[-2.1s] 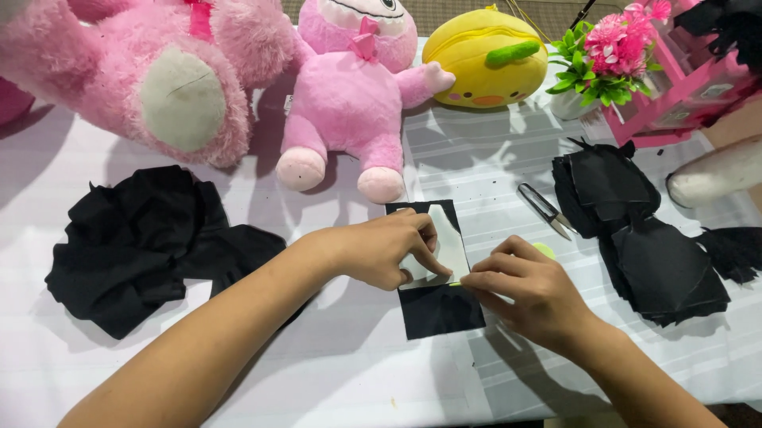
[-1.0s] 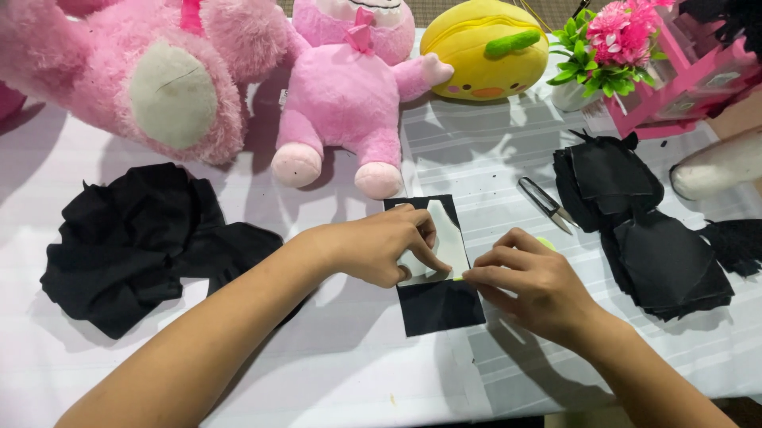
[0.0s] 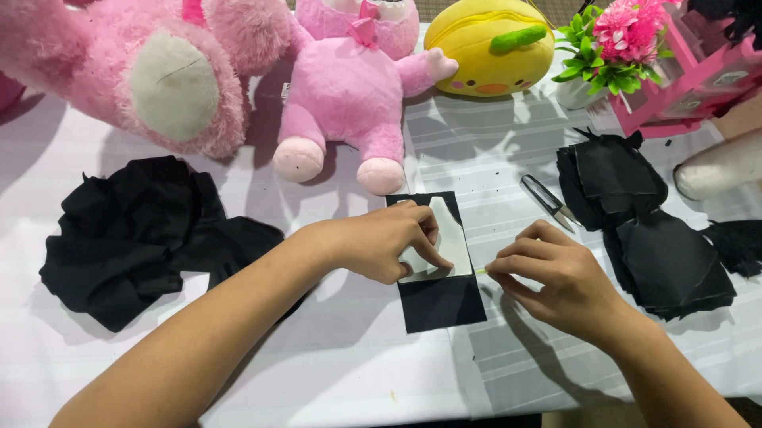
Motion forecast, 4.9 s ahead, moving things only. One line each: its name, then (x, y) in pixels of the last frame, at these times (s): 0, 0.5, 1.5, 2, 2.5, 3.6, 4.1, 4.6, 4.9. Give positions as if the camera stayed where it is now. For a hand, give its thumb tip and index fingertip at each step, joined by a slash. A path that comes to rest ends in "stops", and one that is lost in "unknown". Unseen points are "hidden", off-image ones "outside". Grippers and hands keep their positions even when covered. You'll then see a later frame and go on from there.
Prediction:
small yellow-green tailor's chalk: (481, 271) (427, 276) (439, 219) (441, 230) (440, 231) (442, 227) (440, 232) stops
left hand: (404, 274)/(445, 267) (404, 277)/(442, 268) (407, 276)/(440, 267) (406, 276)/(440, 270) (428, 223)/(447, 205) (406, 262)/(415, 254) (405, 260)/(417, 254) (395, 262)/(407, 263) (394, 261)/(406, 263)
right hand: (492, 274)/(485, 272) (444, 281)/(435, 282) (454, 219)/(451, 215) (455, 231)/(453, 230) (453, 236)/(452, 234) (456, 233)/(453, 233) (470, 223)/(488, 230) (515, 298)/(477, 261) (546, 218)/(555, 215)

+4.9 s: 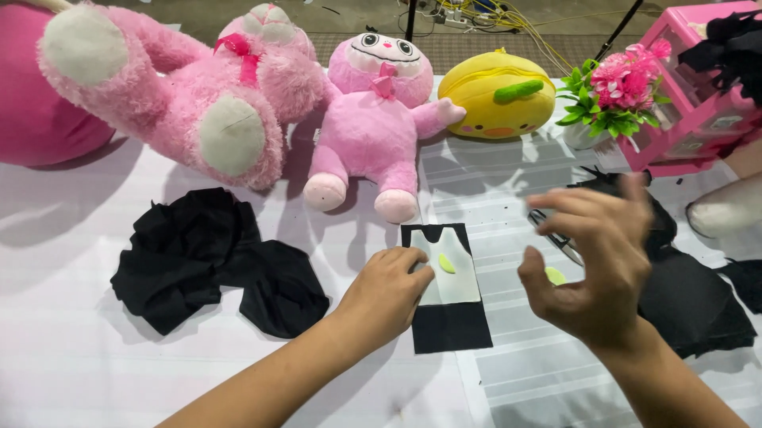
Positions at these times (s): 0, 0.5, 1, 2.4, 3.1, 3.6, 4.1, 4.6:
small yellow-green tailor's chalk: (446, 263) (446, 263) (446, 263) (459, 231) (466, 218) (450, 226) stops
left hand: (407, 283)/(417, 286) (407, 284)/(419, 286) (413, 286)/(427, 279) (419, 267)/(440, 252) (416, 267)/(431, 269) (417, 273)/(434, 264) (427, 269)/(439, 256) (437, 267)/(446, 246)
right hand: (534, 243)/(541, 241) (523, 272)/(520, 247) (504, 240)/(468, 225) (460, 230)/(463, 234) (468, 224)/(475, 227) (458, 224)/(461, 229) stops

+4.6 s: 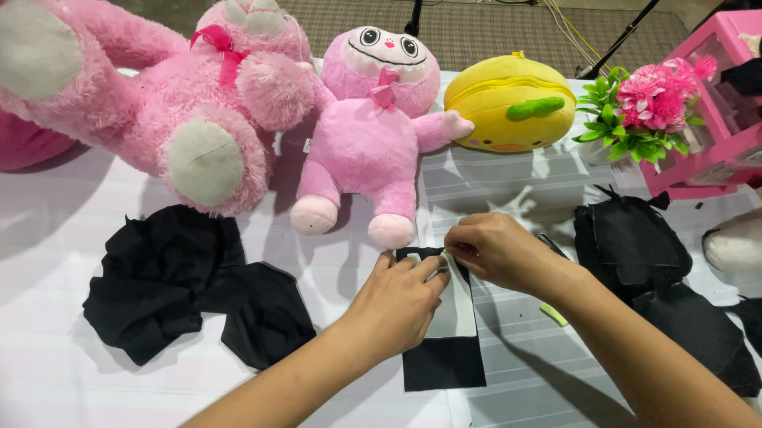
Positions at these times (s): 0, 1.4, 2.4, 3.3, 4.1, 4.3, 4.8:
small yellow-green tailor's chalk: (444, 252) (444, 255) hidden (414, 247) stops
left hand: (433, 297)/(444, 273) (433, 297)/(442, 281) (415, 300)/(419, 292) (418, 303)/(419, 280) stops
right hand: (453, 249)/(456, 255) (448, 255)/(454, 259) (458, 259)/(472, 277) (420, 253)/(419, 245) (426, 250)/(428, 255) stops

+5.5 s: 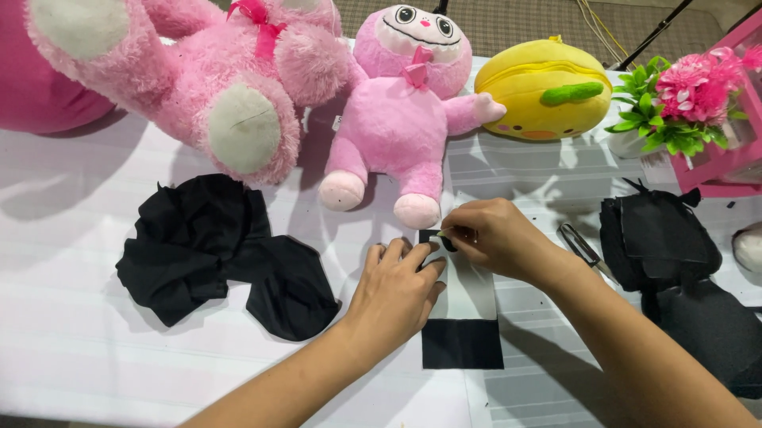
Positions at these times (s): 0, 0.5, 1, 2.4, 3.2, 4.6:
small yellow-green tailor's chalk: (439, 233) (446, 237) (445, 244) (451, 245) (459, 243) (470, 245)
left hand: (438, 283)/(438, 265) (436, 283)/(440, 266) (435, 285)/(439, 269) (434, 287)/(453, 265) (433, 289)/(454, 264) (440, 285)/(462, 272)
right hand: (450, 235)/(449, 237) (453, 240)/(451, 236) (449, 246)/(448, 245) (464, 247)/(454, 246) (468, 236)/(463, 241) (481, 237)/(471, 243)

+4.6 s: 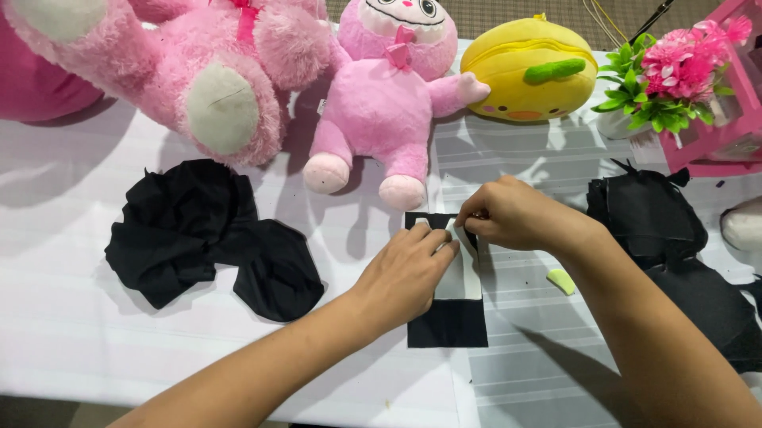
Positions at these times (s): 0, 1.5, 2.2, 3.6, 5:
small yellow-green tailor's chalk: (458, 227) hidden hidden hidden (425, 235)
left hand: (427, 266)/(450, 253) (425, 273)/(453, 247) (424, 273)/(454, 246) (423, 286)/(440, 269) (426, 310)/(433, 272)
right hand: (468, 219)/(459, 225) (453, 215)/(450, 220) (456, 208)/(457, 213) (444, 232)/(431, 233) (428, 235)/(430, 235)

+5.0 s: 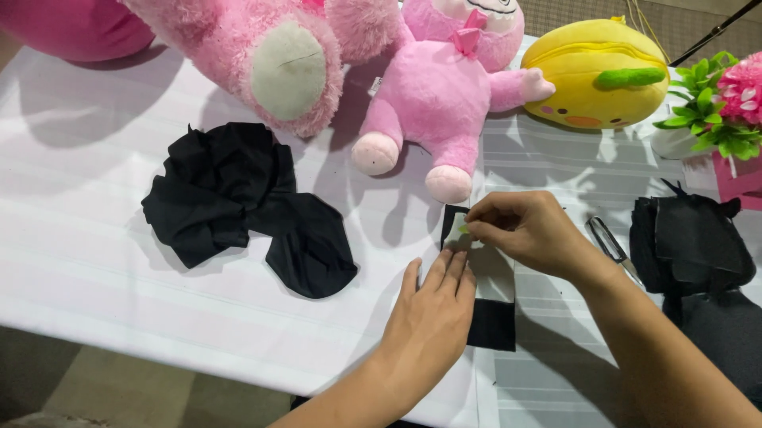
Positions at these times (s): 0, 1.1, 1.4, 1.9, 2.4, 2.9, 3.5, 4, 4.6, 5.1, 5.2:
small yellow-green tailor's chalk: (464, 228) (504, 295) (488, 235) (479, 210) (465, 207) (464, 206) hidden hidden hidden hidden hidden
left hand: (454, 303)/(466, 267) (444, 291)/(461, 285) (457, 279)/(471, 255) (467, 272)/(474, 254) (465, 280)/(473, 257) (464, 282)/(472, 260) (466, 281)/(473, 260) (468, 302)/(471, 254) (467, 304)/(473, 252) (471, 301)/(474, 255) (470, 298)/(472, 252)
right hand: (468, 228)/(470, 229) (507, 288)/(507, 287) (495, 237)/(495, 237) (487, 206)/(485, 212) (473, 205)/(470, 209) (467, 207)/(466, 214) (471, 214)/(469, 214) (459, 226)/(459, 236) (455, 228)/(453, 233) (468, 224)/(469, 234) (472, 217)/(477, 227)

